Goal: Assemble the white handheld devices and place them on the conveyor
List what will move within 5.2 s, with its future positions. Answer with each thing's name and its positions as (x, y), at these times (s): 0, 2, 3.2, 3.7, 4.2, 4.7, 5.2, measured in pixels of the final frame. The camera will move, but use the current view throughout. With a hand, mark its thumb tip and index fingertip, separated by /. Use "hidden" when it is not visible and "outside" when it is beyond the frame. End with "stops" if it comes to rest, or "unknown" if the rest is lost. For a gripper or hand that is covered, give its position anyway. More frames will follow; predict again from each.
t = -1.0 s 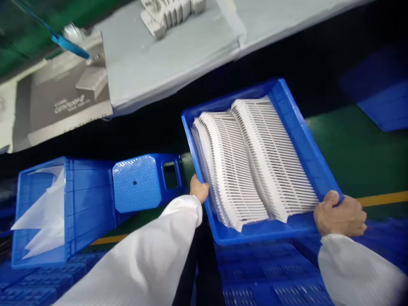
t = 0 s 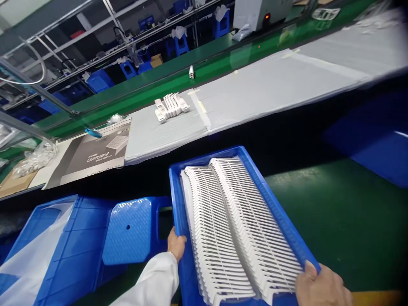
blue crate of white shells: (239, 229) (191, 196) hidden (98, 179) hidden hidden hidden

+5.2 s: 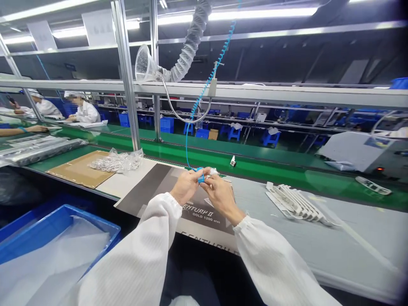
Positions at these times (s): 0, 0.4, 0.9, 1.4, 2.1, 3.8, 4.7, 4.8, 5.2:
white handheld device body: (233, 162) (233, 162) (222, 158) (216, 155) (208, 176) (211, 170) (192, 164) stops
left hand: (205, 170)/(209, 171) (203, 159)/(204, 153) (190, 166)/(191, 165) (189, 164)/(191, 164) (206, 177)/(208, 179) (205, 174)/(207, 175) (192, 169)/(191, 169) stops
right hand: (202, 182)/(202, 188) (197, 164)/(201, 172) (219, 157)/(221, 157) (221, 154)/(221, 153) (214, 172)/(214, 174) unknown

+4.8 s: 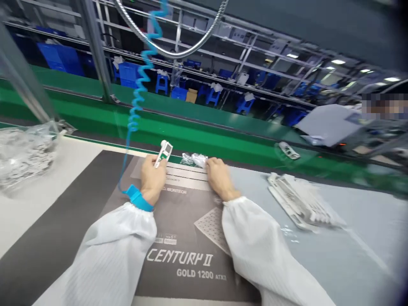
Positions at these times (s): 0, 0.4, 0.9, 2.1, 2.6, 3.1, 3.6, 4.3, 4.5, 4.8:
white handheld device body: (163, 154) (166, 154) (167, 154) (188, 163) (181, 160) (195, 169) (191, 173) (206, 183) (204, 183) (189, 175)
white device cover shell: hidden hidden (283, 186) (215, 170) (197, 170) (201, 167) (195, 166) (211, 181) (208, 180) (195, 172)
left hand: (166, 160)/(163, 160) (170, 160)/(167, 160) (171, 161)/(167, 160) (199, 168)/(191, 162) (183, 155)/(185, 163) (198, 174)/(199, 166) (195, 171)/(194, 169) (211, 192)/(206, 177) (206, 188)/(198, 179) (201, 177)/(196, 163)
right hand: (209, 165)/(206, 166) (280, 187)/(276, 190) (280, 188)/(280, 195) (217, 166)/(220, 159) (208, 168)/(205, 156) (206, 168)/(204, 160) (205, 169)/(202, 158) (224, 164)/(214, 168) (218, 166)/(213, 169) (201, 167)/(197, 166)

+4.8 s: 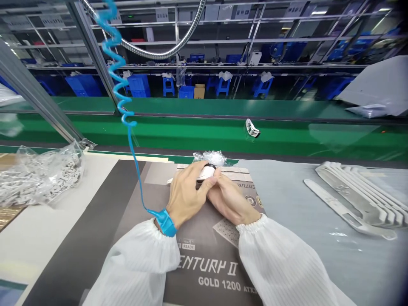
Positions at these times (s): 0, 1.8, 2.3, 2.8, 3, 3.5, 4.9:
white handheld device body: (203, 175) (77, 131) stops
white handheld device body: (252, 128) (252, 128) (221, 140) (198, 148) (206, 170) (187, 162) (174, 159)
left hand: (211, 177)/(205, 162) (179, 172)/(181, 165) unknown
right hand: (211, 166)/(206, 166) (222, 160)/(222, 159) unknown

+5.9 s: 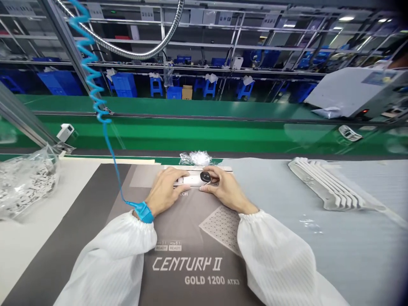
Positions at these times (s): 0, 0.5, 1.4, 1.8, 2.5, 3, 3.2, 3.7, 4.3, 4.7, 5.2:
white handheld device body: (194, 180) (212, 181) (192, 174) (149, 130) (130, 131) stops
white device cover shell: (194, 184) (211, 180) (191, 176) (149, 132) hidden hidden hidden hidden hidden hidden hidden
left hand: (190, 186)/(191, 176) (210, 190)/(205, 182) (192, 178)/(187, 172) (155, 131)/(151, 131) (169, 172)/(170, 166) (172, 170)/(174, 166) (172, 171)/(174, 167) (171, 171)/(173, 168) (169, 173)/(174, 169) stops
right hand: (199, 188)/(202, 170) (224, 159)/(209, 171) (206, 162)/(197, 166) (203, 165)/(197, 166) (194, 181)/(198, 168) stops

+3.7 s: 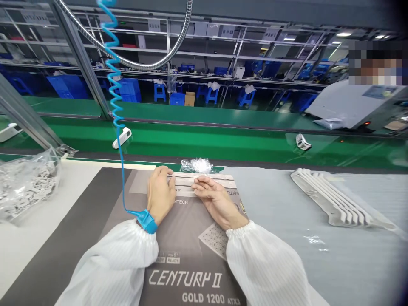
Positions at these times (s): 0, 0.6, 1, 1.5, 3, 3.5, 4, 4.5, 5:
white handheld device body: (303, 142) (303, 142) (303, 142) (303, 142) (303, 142) (303, 142) (303, 142) (303, 142) (229, 138)
right hand: (195, 193)/(199, 180) (195, 191)/(199, 180) (195, 192)/(198, 181) (196, 192)/(199, 181) (197, 193)/(199, 182) (196, 194)/(200, 183) (193, 195)/(196, 184) (207, 179)/(207, 173) (230, 143)/(232, 138)

